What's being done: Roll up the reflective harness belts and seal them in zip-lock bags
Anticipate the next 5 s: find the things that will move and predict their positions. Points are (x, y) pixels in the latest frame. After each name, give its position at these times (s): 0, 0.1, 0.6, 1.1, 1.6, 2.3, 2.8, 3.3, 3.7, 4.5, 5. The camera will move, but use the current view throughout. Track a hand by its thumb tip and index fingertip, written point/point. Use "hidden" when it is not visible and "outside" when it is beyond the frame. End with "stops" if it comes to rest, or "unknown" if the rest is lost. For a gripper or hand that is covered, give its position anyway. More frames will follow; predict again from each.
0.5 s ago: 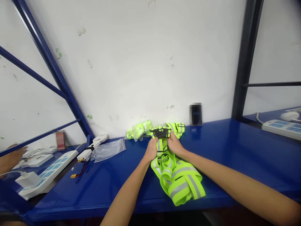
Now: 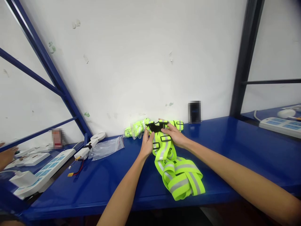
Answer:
neon yellow reflective harness belt: (172, 162) (170, 162) (169, 161) (165, 154) (163, 149) (159, 149) (157, 151) (158, 130) (160, 130) (157, 157) (164, 162)
left hand: (156, 132)/(154, 126) (154, 131)/(154, 126) (150, 129)/(152, 126) (152, 131)/(151, 124) (151, 131)/(148, 123) (159, 138)/(153, 125) (162, 140)/(163, 135) unknown
right hand: (161, 131)/(158, 125) (161, 130)/(159, 124) (161, 130)/(163, 130) (161, 130)/(164, 119) (163, 136)/(159, 123) (161, 133)/(163, 123) (160, 134)/(160, 126) (166, 121)/(168, 116) (171, 117)/(173, 110) (170, 153)/(159, 151) (164, 153)/(160, 137)

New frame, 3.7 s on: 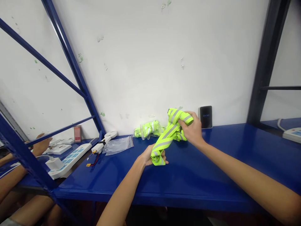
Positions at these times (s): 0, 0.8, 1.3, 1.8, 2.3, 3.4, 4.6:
neon yellow reflective harness belt: (169, 132) (165, 157) (172, 163) (168, 160) (171, 169) (167, 149) (166, 148)
left hand: (161, 142)/(165, 149) (164, 175)/(162, 160) (162, 189)/(171, 168) (169, 185)/(172, 169) (167, 199)/(174, 186) (164, 139)/(166, 138) (156, 131)/(162, 140)
right hand: (181, 120)/(183, 113) (178, 154)/(168, 151) (172, 154)/(169, 139) (171, 157)/(162, 140) (167, 157)/(162, 141) unknown

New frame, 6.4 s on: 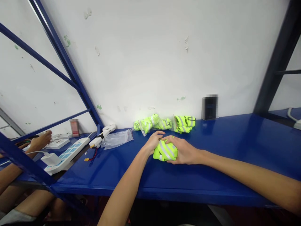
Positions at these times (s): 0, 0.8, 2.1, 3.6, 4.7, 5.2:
neon yellow reflective harness belt: (166, 151) (167, 143) (174, 142) (174, 145) (164, 146) (168, 148)
clear zip-lock bag: (118, 138) (119, 134) (150, 142) (155, 144) (160, 145) (170, 147)
left hand: (163, 137)/(165, 134) (126, 129)/(130, 126) (173, 157)/(167, 131) (180, 162)/(175, 134) (180, 154)/(175, 134) (177, 157)/(175, 137)
right hand: (169, 163)/(165, 145) (167, 149)/(169, 135) (171, 139)/(171, 131) (171, 149)/(170, 141) (169, 141)/(172, 145) (171, 143)/(173, 150)

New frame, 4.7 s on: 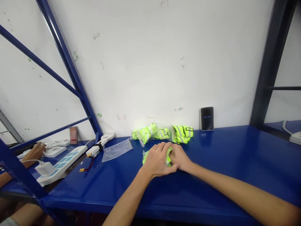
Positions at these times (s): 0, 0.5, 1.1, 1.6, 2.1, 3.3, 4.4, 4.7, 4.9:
neon yellow reflective harness belt: (161, 157) (165, 159) (163, 163) (157, 162) (159, 157) (156, 157) stops
clear zip-lock bag: (157, 157) (164, 160) (164, 163) (159, 162) (160, 157) (158, 156) stops
left hand: (177, 166)/(172, 144) (174, 170)/(172, 148) (169, 150)/(172, 137) (165, 149)/(165, 152) (166, 142)/(164, 146) (164, 139)/(164, 142) stops
right hand: (166, 152)/(169, 156) (168, 154)/(170, 161) (166, 160)/(170, 162) (168, 162)/(171, 160) (171, 145)/(170, 150) (167, 147)/(166, 151) (166, 146)/(166, 147) stops

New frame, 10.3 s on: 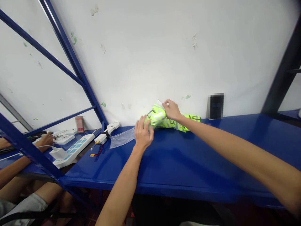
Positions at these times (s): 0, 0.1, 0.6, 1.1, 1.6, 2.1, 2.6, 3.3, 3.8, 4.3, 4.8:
neon yellow reflective harness belt: (190, 122) (190, 122) (186, 125) (187, 134) (189, 152) (193, 151) (193, 160) (188, 160) (188, 159) (185, 159) (193, 159)
clear zip-lock bag: (123, 137) (123, 137) (130, 149) (143, 148) (141, 146) stops
left hand: (149, 127)/(149, 120) (140, 128)/(138, 122) (152, 134)/(147, 139) (166, 139)/(163, 144) (174, 137)/(176, 134) (181, 145)/(175, 120) (174, 134)/(171, 142) (160, 116)/(166, 117) (173, 125)/(172, 120) unknown
right hand: (164, 103)/(163, 106) (163, 100)/(164, 104) (186, 124)/(185, 118) (196, 143)/(187, 131) (195, 146)/(182, 137) (187, 128)/(184, 118) (196, 151)/(186, 140) (186, 120)/(182, 120) (187, 127)/(184, 131) (185, 130)/(179, 126) (190, 126)/(186, 119)

